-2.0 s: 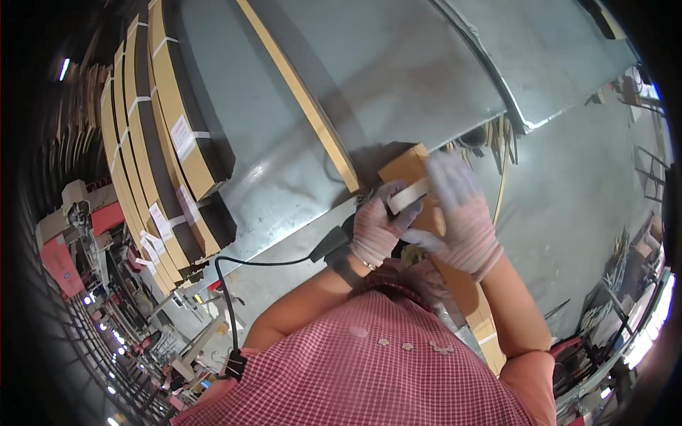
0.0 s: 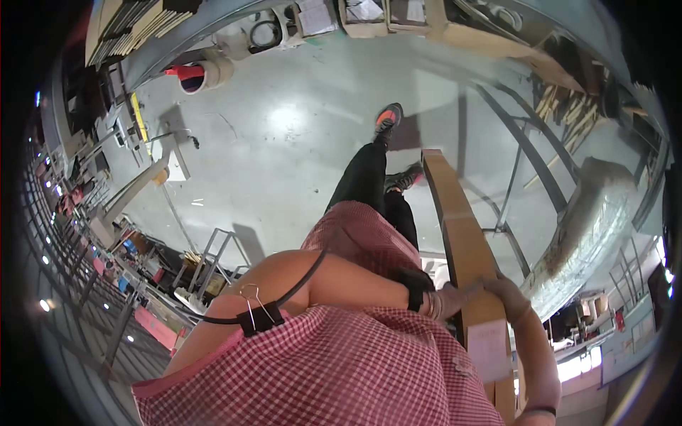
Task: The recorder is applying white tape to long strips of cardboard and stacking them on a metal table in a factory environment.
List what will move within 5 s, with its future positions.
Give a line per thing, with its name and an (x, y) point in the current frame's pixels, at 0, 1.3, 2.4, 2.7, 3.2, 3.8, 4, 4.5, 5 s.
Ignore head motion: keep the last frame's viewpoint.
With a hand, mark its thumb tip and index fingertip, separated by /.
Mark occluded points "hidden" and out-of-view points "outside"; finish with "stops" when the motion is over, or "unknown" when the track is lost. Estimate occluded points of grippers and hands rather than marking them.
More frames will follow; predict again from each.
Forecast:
taped bundle of cardboard strips: (471, 277) (454, 323) (504, 339) (484, 381) hidden hidden hidden hidden hidden
left hand: (482, 283)/(478, 285) (411, 368)/(448, 344) outside unknown
right hand: (483, 277)/(473, 270) (439, 322)/(467, 298) (468, 266)/(502, 233) (474, 220)/(512, 182) unknown

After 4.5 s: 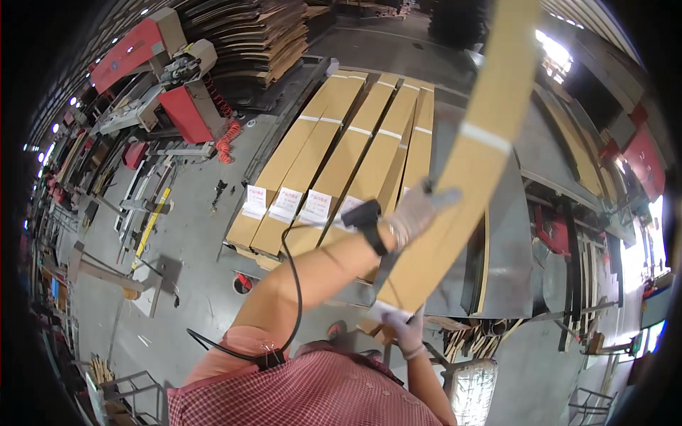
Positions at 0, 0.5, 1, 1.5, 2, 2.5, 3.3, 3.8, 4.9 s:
taped bundle of cardboard strips: (469, 170) (399, 178) (409, 169) stops
bunch of scrap cardboard strips: hidden hidden hidden hidden hidden (498, 357) outside (507, 425) outside
left hand: (451, 199)/(439, 187) (355, 279)/(353, 263) (401, 366)/(402, 364) (399, 395)/(399, 389) (395, 402)/(394, 400) (448, 373)/(448, 375) outside outside outside
right hand: (394, 311)/(414, 285) (389, 236)/(392, 236) (482, 338)/(481, 331) (452, 323)/(454, 318) (456, 321)/(459, 313) (497, 399)/(513, 384) outside outside outside

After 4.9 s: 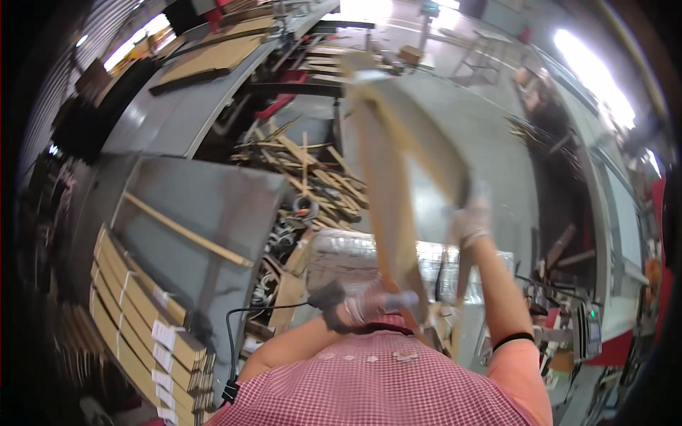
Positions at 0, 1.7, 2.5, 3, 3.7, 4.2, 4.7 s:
taped bundle of cardboard strips: (133, 293) (133, 293) (133, 293) (133, 293) (132, 291) (158, 264) (147, 278)
bunch of scrap cardboard strips: (400, 197) (266, 147) hidden hidden hidden hidden hidden
left hand: (410, 295)/(417, 277) (205, 108)/(211, 117) (303, 375)/(305, 372) outside outside (188, 411)/(195, 407) (175, 404)/(183, 400)

